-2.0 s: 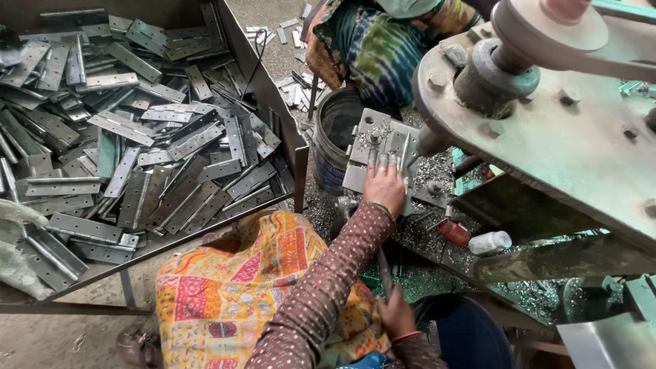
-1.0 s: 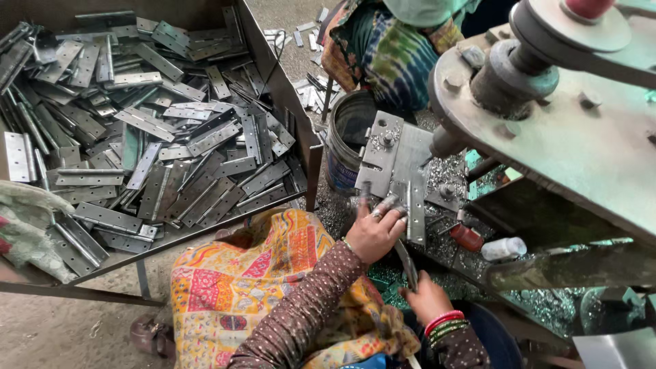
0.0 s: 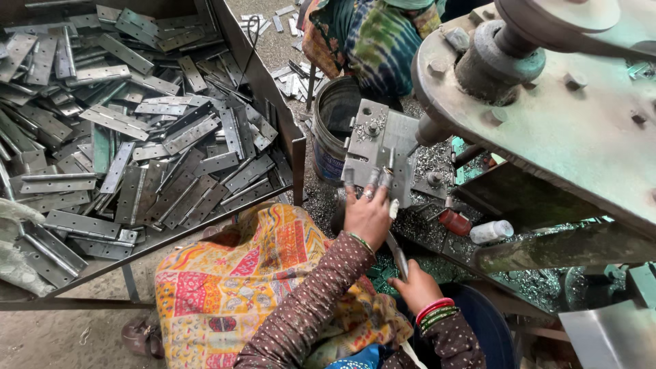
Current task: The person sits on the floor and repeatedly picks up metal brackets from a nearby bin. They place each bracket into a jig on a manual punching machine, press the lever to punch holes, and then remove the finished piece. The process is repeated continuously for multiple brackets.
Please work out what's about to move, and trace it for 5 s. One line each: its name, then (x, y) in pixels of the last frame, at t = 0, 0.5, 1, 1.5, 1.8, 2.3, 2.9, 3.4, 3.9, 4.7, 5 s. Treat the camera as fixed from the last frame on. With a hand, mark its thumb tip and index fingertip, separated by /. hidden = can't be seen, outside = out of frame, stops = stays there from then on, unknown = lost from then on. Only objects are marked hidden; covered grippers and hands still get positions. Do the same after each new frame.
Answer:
metal machine lever handle: (399, 257) (392, 265) (395, 256) (391, 259) (395, 261) (396, 251) (396, 265) (416, 258) (402, 250) (394, 257) (398, 254)
steel hinge bracket: (390, 170) (396, 177) (396, 163) (395, 153) (396, 156) (398, 132) (397, 136) (397, 136) (397, 136) (397, 136) hidden
steel hinge bracket: hidden hidden hidden hidden hidden hidden hidden (228, 136) (392, 175) (397, 156) (398, 156)
left hand: (387, 203)/(383, 187) (385, 200)/(385, 190) (387, 190)/(387, 181) (388, 187)/(387, 178) (390, 182)/(389, 177) (390, 166)/(389, 161) (266, 156)/(248, 149) (224, 138)/(221, 147) (385, 196)/(379, 180) (393, 178)/(390, 171) (390, 177)/(387, 169)
right hand: (391, 278)/(410, 273) (384, 286)/(401, 281) (384, 284)/(400, 282) (382, 279)/(393, 276) (385, 282)/(401, 277) (388, 279)/(403, 275) (386, 282)/(398, 275) (402, 281)/(415, 280) (392, 274)/(409, 270) (389, 283)/(402, 278) (391, 279)/(407, 274)

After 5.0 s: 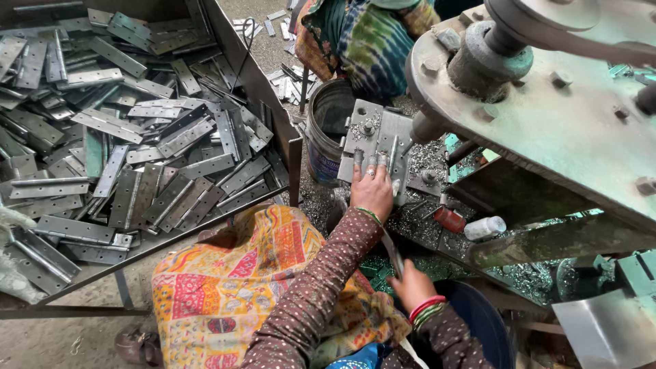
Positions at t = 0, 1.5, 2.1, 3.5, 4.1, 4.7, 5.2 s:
metal machine lever handle: (394, 255) (394, 259) (395, 251) (383, 264) (392, 260) (403, 256) (395, 259)
steel hinge bracket: (393, 159) (390, 192) (358, 165) (390, 142) (408, 132) (392, 132) (392, 132)
steel hinge bracket: (171, 201) (171, 201) (171, 201) (171, 201) (171, 201) (150, 197) (232, 154)
left hand: (385, 180)/(383, 172) (381, 217)/(383, 202) (391, 174)/(390, 158) (389, 170)/(387, 158) (391, 178)/(391, 172) (173, 198)/(165, 181) (239, 172)/(235, 145)

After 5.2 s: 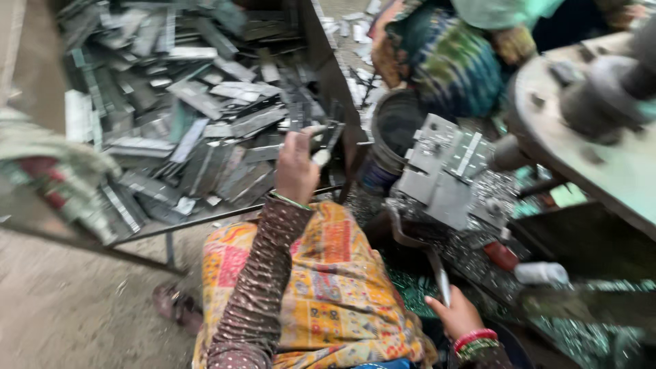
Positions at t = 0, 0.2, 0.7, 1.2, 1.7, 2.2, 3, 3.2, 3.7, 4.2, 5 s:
metal machine lever handle: (441, 278) (438, 272) (436, 277) (424, 272) (427, 281) (432, 268) (432, 279) (433, 287) (435, 281) (435, 279) (431, 276)
steel hinge bracket: (324, 141) (436, 170) (470, 196) (472, 183) (475, 193) (472, 166) (478, 153) (456, 216) (441, 190) (462, 191) (467, 173)
left hand: (311, 159)/(314, 133) (423, 182)/(416, 157) (449, 227)/(440, 214) (447, 212)/(442, 199) (452, 207)/(451, 195) (447, 197)/(445, 189) (461, 181)/(460, 177) (439, 239)/(439, 224) (473, 200)/(466, 191) (446, 212)/(444, 195) (445, 199)/(447, 189)
right hand: (429, 299)/(441, 298) (426, 295)/(443, 294) (427, 293)/(445, 294) (416, 296)/(433, 294) (417, 299)/(432, 297) (416, 296)/(430, 292) (418, 301)/(434, 303) (424, 305)/(443, 305) (424, 303)/(440, 304) (419, 296)/(436, 296) (419, 298)/(434, 294)

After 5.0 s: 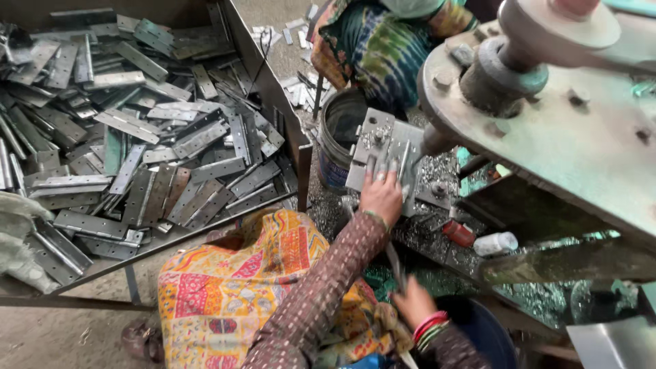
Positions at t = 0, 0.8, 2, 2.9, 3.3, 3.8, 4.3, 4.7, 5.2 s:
metal machine lever handle: (396, 266) (387, 279) (399, 270) (394, 271) (395, 272) (396, 261) (387, 270) (394, 266) (401, 271)
steel hinge bracket: (403, 164) (406, 147) (404, 145) (404, 145) (404, 145) hidden hidden hidden hidden
steel hinge bracket: (147, 196) (147, 196) (191, 167) (397, 190) (400, 181) (400, 158) (398, 145) (398, 181) (416, 188)
left hand: (391, 191)/(392, 182) (391, 178)/(388, 176) (221, 176)/(199, 150) (390, 201)/(388, 186) (393, 201)/(390, 186) (392, 188)/(390, 178) (393, 169)/(391, 166) (394, 207)/(392, 196) (432, 192)/(424, 185)

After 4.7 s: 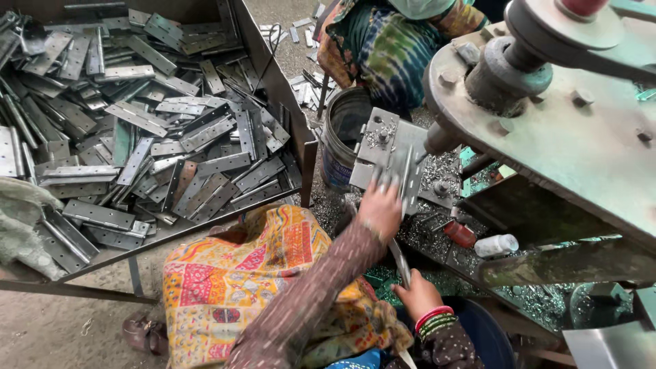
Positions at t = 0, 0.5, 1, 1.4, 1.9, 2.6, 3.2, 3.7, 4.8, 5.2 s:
metal machine lever handle: (401, 264) (407, 270) (402, 269) (395, 269) (398, 274) (388, 272) (402, 270) (417, 265) (415, 261) (407, 266)
steel hinge bracket: (406, 179) (424, 186) (402, 182) (407, 175) (408, 180) (407, 152) (417, 141) (416, 146) stops
steel hinge bracket: (209, 198) (209, 198) (209, 198) (209, 198) (209, 198) (209, 198) (209, 198) (209, 198) (202, 199) (309, 166)
left hand: (401, 204)/(400, 194) (439, 189)/(432, 183) (400, 204)/(393, 194) (401, 196)/(397, 188) (401, 199)/(399, 187) (402, 180)/(401, 173) (407, 175)/(407, 175) (223, 180)/(220, 174) (204, 208)/(202, 200) (307, 190)/(306, 186)
right hand: (396, 289)/(415, 285) (399, 290)/(415, 288) (395, 292)/(414, 288) (391, 288)/(404, 284) (391, 293)/(405, 287) (386, 284)/(401, 280) (387, 294)/(402, 293) (405, 288)/(419, 292) (404, 282)/(416, 286) (396, 284)/(412, 286)

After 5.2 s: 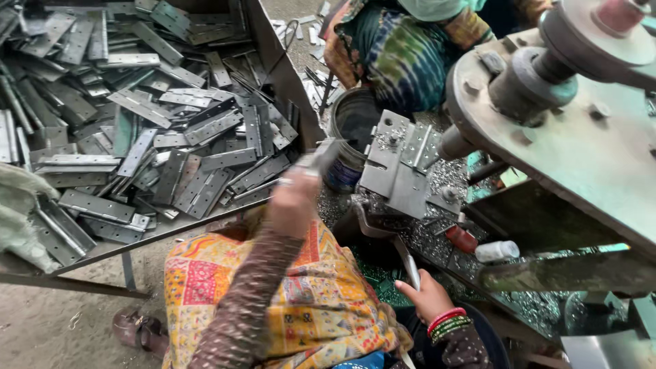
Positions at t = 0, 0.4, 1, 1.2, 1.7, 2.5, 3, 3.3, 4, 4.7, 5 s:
steel hinge bracket: (318, 162) (411, 192) (416, 177) (415, 180) (415, 166) (423, 158) (417, 149) (416, 198) (407, 187) (418, 177) (419, 178)
left hand: (314, 187)/(314, 183) (409, 221)/(402, 200) (408, 200)/(406, 189) (409, 201)/(406, 190) (409, 191)/(406, 185) (413, 181)/(411, 177) (408, 188)/(407, 179) (406, 224)/(410, 214) (412, 208)/(397, 187) (413, 206)/(409, 192) (409, 198)/(407, 190)
right hand: (398, 282)/(413, 284) (398, 281)/(414, 282) (393, 283)/(407, 281) (397, 289)/(413, 285) (395, 290)/(409, 287) (394, 297)/(412, 287) (393, 291)/(405, 285) (396, 283)/(413, 285) (396, 287)/(414, 283) (392, 289)/(404, 285) (396, 295)/(405, 292)

